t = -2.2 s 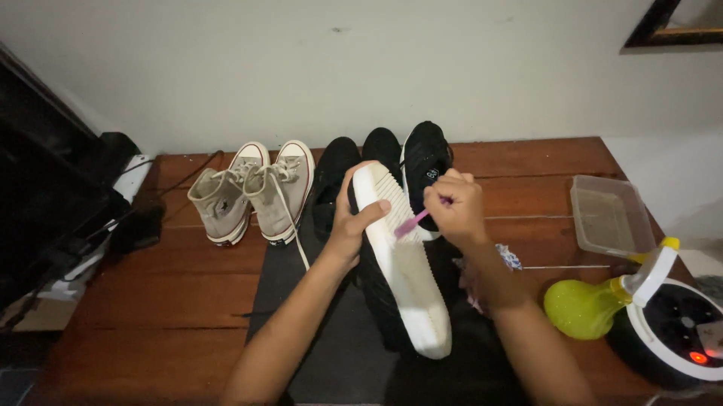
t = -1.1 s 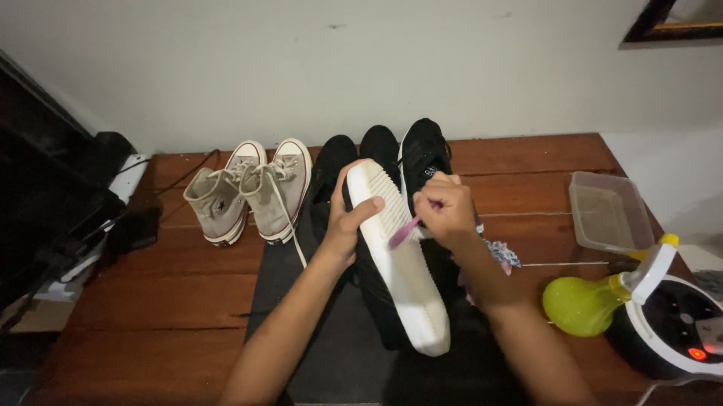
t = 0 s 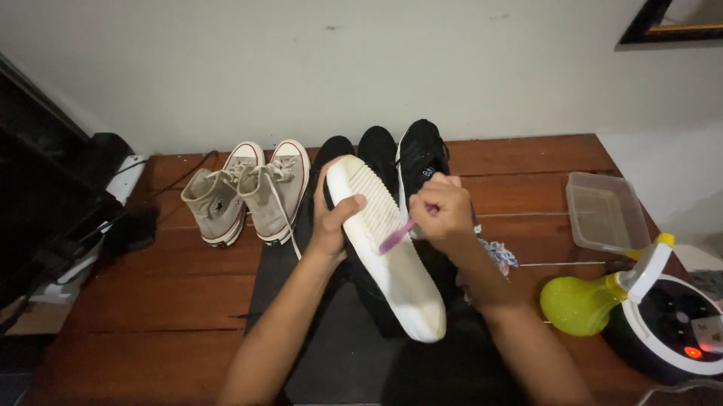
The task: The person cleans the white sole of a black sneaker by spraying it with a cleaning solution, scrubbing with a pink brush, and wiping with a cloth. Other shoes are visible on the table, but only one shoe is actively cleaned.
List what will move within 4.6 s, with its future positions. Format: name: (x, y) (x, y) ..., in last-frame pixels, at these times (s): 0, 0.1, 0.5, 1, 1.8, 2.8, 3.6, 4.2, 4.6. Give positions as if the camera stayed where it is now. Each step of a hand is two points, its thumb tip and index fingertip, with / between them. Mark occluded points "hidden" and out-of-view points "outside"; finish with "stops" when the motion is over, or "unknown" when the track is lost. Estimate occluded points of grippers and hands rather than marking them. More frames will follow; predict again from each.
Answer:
pink toothbrush: (406, 229) (411, 216) (412, 216) (404, 232) (401, 233) (412, 215) (414, 209) (407, 225) (406, 227)
right hand: (412, 197)/(427, 219) (418, 192)/(430, 213) (419, 190)/(430, 213) (411, 196)/(425, 219) (411, 197)/(424, 223) (420, 192)/(431, 217) (425, 188)/(435, 212) (418, 193)/(426, 219) (420, 193)/(429, 220)

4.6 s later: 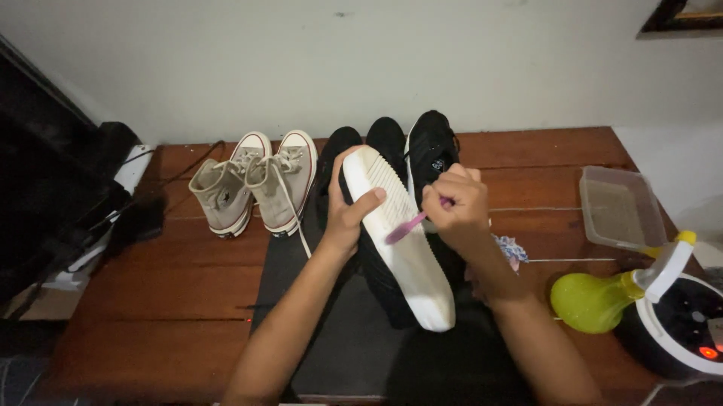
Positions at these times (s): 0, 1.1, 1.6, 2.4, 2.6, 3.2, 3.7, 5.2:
pink toothbrush: (415, 222) (414, 223) (425, 201) (420, 214) (420, 216) (414, 221) (422, 219) (426, 220)

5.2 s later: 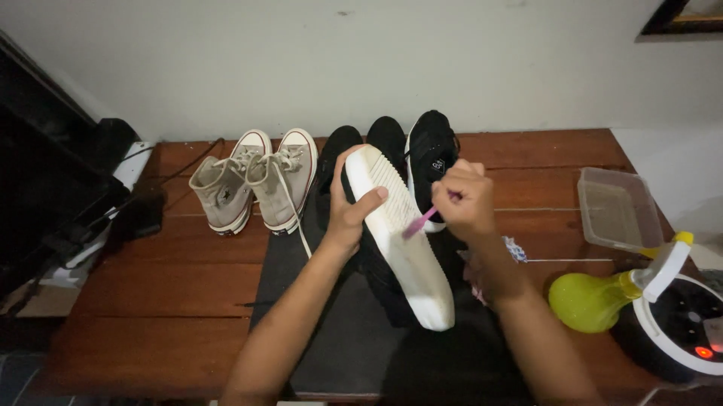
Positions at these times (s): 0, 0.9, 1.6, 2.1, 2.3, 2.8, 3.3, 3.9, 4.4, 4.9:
pink toothbrush: (427, 217) (425, 225) (422, 222) (417, 236) (428, 217) (418, 232) (427, 224) (432, 205) (436, 206) (420, 232)
left hand: (386, 189)/(366, 148) (387, 190)/(367, 147) (387, 185)/(365, 147) (386, 190)/(366, 147) (389, 192)/(368, 147) (388, 191)/(368, 147) (400, 203)/(370, 149) (407, 206)/(376, 158) (403, 204)/(372, 157) (401, 205)/(373, 158)
right hand: (432, 184)/(447, 209) (430, 186)/(444, 212) (426, 188)/(441, 214) (422, 194)/(437, 220) (433, 187)/(445, 212) (425, 190)/(440, 217) (428, 189)/(443, 216) (440, 177)/(451, 202) (440, 179)/(452, 202) (423, 190)/(441, 215)

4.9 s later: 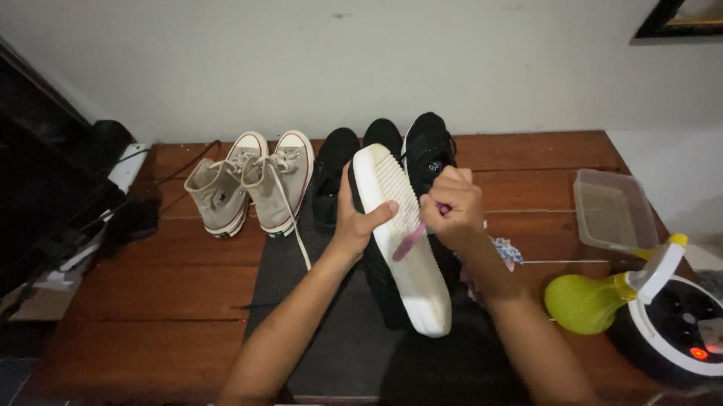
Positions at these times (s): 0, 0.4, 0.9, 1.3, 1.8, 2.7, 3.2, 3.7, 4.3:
pink toothbrush: (418, 233) (415, 234) (425, 223) (428, 217) (426, 224) (426, 222) (429, 215) (422, 229) (423, 226)

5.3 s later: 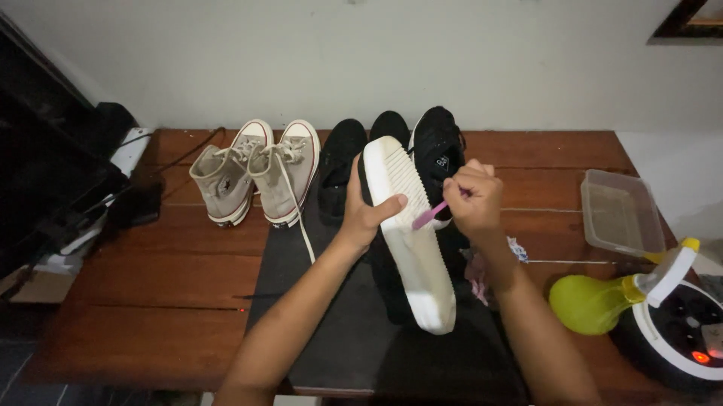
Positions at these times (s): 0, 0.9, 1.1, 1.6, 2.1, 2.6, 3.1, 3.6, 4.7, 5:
pink toothbrush: (437, 210) (426, 224) (440, 205) (427, 224) (434, 213) (436, 212) (427, 225) (434, 215) (429, 221) (425, 229)
right hand: (444, 180)/(456, 207) (435, 184)/(449, 211) (447, 178)/(461, 203) (436, 184)/(453, 213) (441, 182)/(454, 208) (442, 182)/(454, 207) (431, 187)/(445, 214) (435, 185)/(449, 210) (430, 190)/(445, 214) (428, 192)/(444, 216)

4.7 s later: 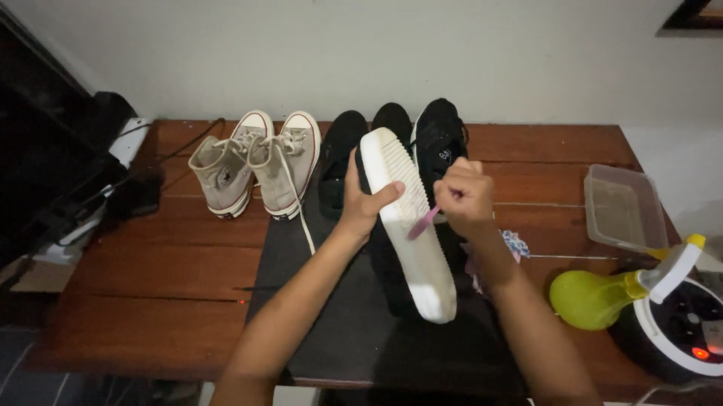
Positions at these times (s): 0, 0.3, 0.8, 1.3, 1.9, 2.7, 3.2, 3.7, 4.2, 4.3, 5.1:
black sneaker with white sole: (404, 228) (405, 226) (403, 227) (404, 229) (405, 230) (410, 228) (407, 226) (404, 231) (392, 226) (392, 226) (387, 214)
pink toothbrush: (432, 214) (427, 222) (440, 206) (433, 219) (446, 216) (438, 236) (437, 232) (433, 230) (422, 233) stops
left hand: (403, 189)/(377, 147) (402, 187)/(378, 146) (401, 190)/(378, 149) (402, 187)/(380, 147) (402, 191)/(379, 149) (409, 190)/(390, 149) (396, 188)/(380, 155) (390, 209)/(363, 161) (384, 238)/(356, 201) (379, 232)/(358, 202) (385, 228)/(348, 189)
right hand: (433, 183)/(449, 207) (431, 184)/(447, 209) (441, 179)/(454, 203) (436, 183)/(450, 207) (449, 196)/(456, 219) (451, 203)/(459, 230) (448, 206)/(459, 229) (444, 208)/(452, 230) (434, 210)/(442, 231) stops

